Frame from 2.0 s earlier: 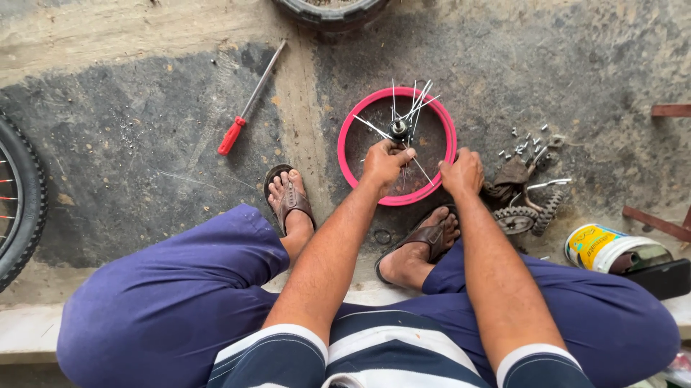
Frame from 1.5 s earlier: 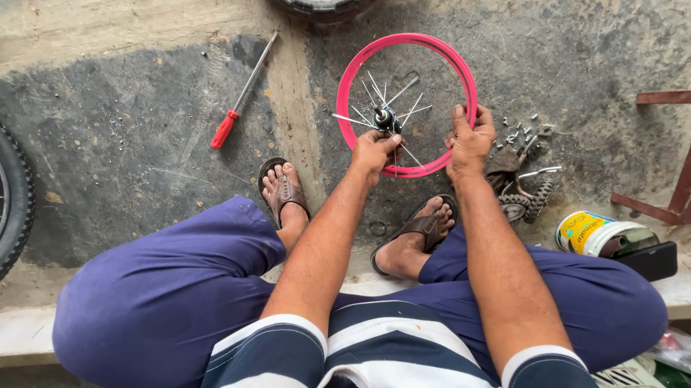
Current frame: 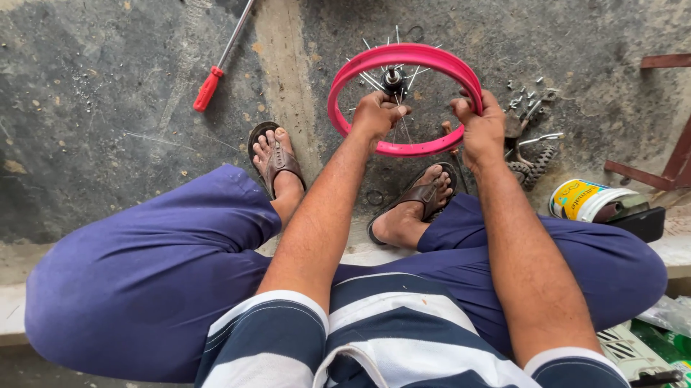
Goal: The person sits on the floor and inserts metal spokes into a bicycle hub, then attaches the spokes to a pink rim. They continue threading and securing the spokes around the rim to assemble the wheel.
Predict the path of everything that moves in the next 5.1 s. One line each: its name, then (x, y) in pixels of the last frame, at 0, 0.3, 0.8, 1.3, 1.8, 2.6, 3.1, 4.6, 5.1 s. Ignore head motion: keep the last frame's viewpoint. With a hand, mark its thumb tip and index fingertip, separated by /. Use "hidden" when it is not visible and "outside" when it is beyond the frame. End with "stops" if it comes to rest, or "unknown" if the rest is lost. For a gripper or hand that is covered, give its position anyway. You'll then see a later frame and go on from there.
pink bicycle rim: (405, 100) (401, 86) (398, 89) (392, 86) (390, 87) (386, 87) (391, 83) (379, 80) (373, 76)
black wheel hub with metal spokes: (393, 82) (392, 84) (388, 89) (388, 93) (385, 98) (384, 100) (384, 100) (394, 114) (402, 98)
left hand: (405, 107)/(403, 101) (402, 112)/(402, 102) (385, 118)/(387, 104) (382, 123)/(384, 109) (378, 125)/(381, 108) (380, 128)/(376, 110) (380, 127)/(375, 110) (380, 140)/(388, 134) (403, 135)/(405, 113)
right hand: (454, 89)/(458, 77) (451, 91)/(454, 82) (450, 98)/(452, 90) (440, 95)/(443, 88) (438, 99)/(441, 92) (434, 101)/(437, 94) (440, 96)/(443, 89) (457, 70)/(439, 87) (489, 86)/(488, 85)

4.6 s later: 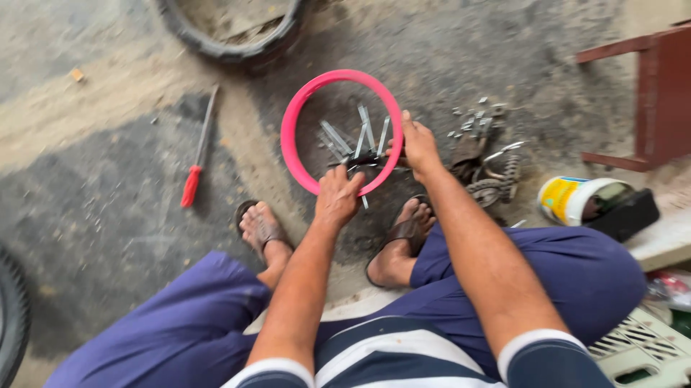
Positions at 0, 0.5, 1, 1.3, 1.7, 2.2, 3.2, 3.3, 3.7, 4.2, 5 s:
pink bicycle rim: (342, 134) (334, 133) (336, 147) (331, 174) (338, 172) (340, 168) (338, 175) (339, 176) (338, 175) (322, 185) (349, 186)
black wheel hub with metal spokes: (362, 161) (361, 149) (351, 131) (349, 144) (347, 155) (342, 153) (334, 152) (334, 151) (334, 152) (310, 159) (339, 157)
left hand: (356, 187)/(362, 180) (371, 180)/(367, 160) (364, 169)/(336, 152) (363, 171)/(344, 159) (369, 158)/(357, 152) (370, 153)/(359, 147) (364, 159)/(349, 152) (365, 158)/(348, 150) (359, 154)/(349, 151) (327, 152)/(318, 156) (315, 142)/(339, 154)
right hand: (404, 111)/(395, 128) (444, 113)/(443, 112) (423, 87)/(427, 86) (355, 185)/(349, 177) (355, 192)/(347, 183) (343, 182)/(369, 181) (341, 183)/(361, 175) (341, 179)/(366, 178) (334, 180)/(360, 178) (437, 135)/(446, 128) (393, 140)/(393, 139)

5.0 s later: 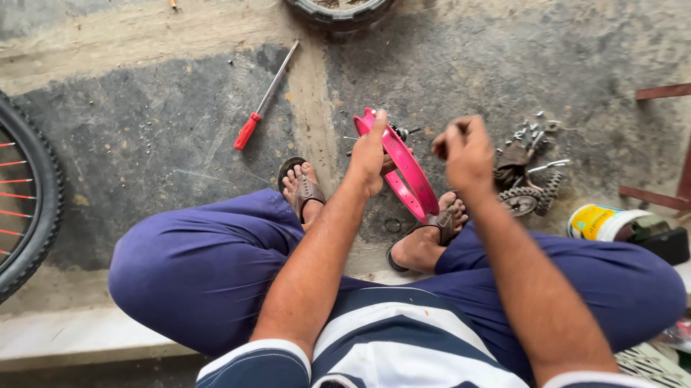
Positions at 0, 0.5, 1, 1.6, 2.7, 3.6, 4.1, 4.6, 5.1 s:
pink bicycle rim: (397, 165) (395, 156) (402, 150) (398, 152) (397, 149) (397, 150) (408, 145) (421, 135) (425, 121)
black wheel hub with metal spokes: (395, 136) (401, 125) (404, 145) (406, 143) (407, 142) (407, 143) (411, 133) (423, 118) (421, 101)
left hand: (378, 115)/(394, 134) (383, 131)/(403, 135) (417, 146)/(417, 134) (423, 147)/(420, 130) (424, 147)/(423, 133) (424, 146)/(423, 131) (415, 143)/(410, 124) (409, 129)/(395, 128) (406, 122)/(398, 116)
right hand: (453, 129)/(452, 129) (452, 145)/(453, 147) (447, 153)/(447, 148) (432, 165)/(431, 156) (425, 151)/(443, 165) (428, 146)/(444, 164) (415, 140)/(423, 123) (454, 113)/(452, 99) (467, 102)/(467, 86)

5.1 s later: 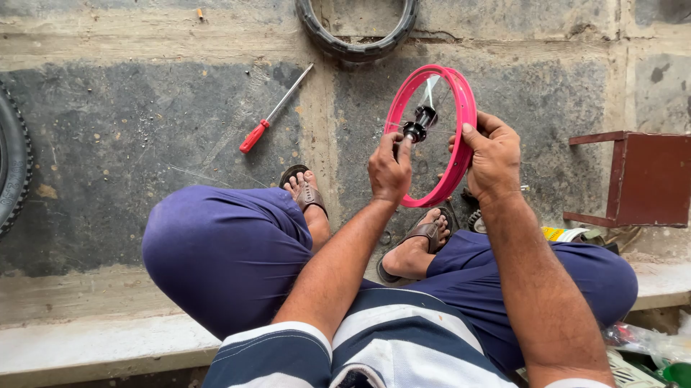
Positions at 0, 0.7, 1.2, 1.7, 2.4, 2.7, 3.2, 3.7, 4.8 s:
pink bicycle rim: (429, 137) (423, 147) (420, 141) (429, 132) (421, 141) (425, 145) (418, 153) (418, 178) (426, 177)
black wheel hub with metal spokes: (420, 124) (414, 139) (416, 132) (414, 132) (415, 143) (414, 141) (409, 154) (402, 164) (409, 163)
left hand: (407, 140)/(399, 136) (415, 164)/(394, 152) (405, 153)/(395, 146) (407, 150)/(398, 153) (428, 163)/(432, 165) (430, 167)/(428, 164) (424, 176)/(423, 181) (420, 180)/(422, 187) (436, 177)/(434, 185)
right hand: (465, 123)/(463, 112) (460, 130)/(457, 124) (458, 121)/(455, 115) (474, 119)/(470, 112) (473, 127)/(470, 121) (473, 128)/(468, 123) (457, 127)/(453, 123) (497, 166)/(502, 163) (479, 160)/(477, 156)

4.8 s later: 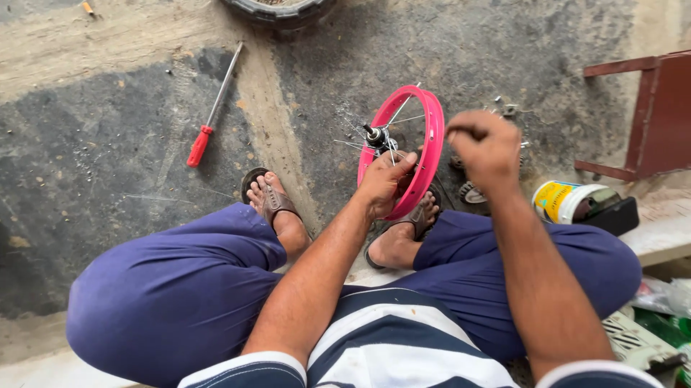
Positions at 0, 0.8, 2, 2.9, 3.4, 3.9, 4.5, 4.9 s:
left hand: (411, 153)/(412, 160) (414, 150)/(416, 158) (413, 150)/(419, 156) (414, 147)/(422, 155) stops
right hand: (456, 133)/(453, 128) (428, 171)/(441, 166) (426, 169)/(433, 167) (416, 165)/(439, 176) (420, 168)/(432, 156) (452, 144)/(453, 128) (422, 162)/(438, 169) (417, 161)/(435, 155)

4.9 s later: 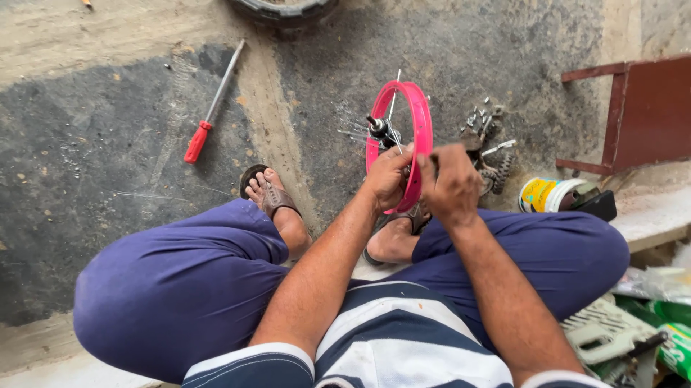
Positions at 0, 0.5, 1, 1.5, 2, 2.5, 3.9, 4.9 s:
pink bicycle rim: (398, 148) (409, 136) (406, 138) (405, 137) (393, 145) (396, 141) stops
left hand: (411, 143)/(421, 151) (410, 149)/(425, 162) (413, 146)/(428, 154) (414, 148)/(423, 158) (402, 155)/(411, 162) (412, 146)/(420, 155) (414, 141)/(421, 146) (414, 139)/(421, 144)
right hand: (418, 156)/(435, 149) (429, 104)/(449, 89) (425, 102)/(443, 88) (446, 84)/(443, 84) (456, 132)/(458, 125) (461, 102)/(464, 95) (427, 166)/(431, 159) (424, 166)/(428, 154)

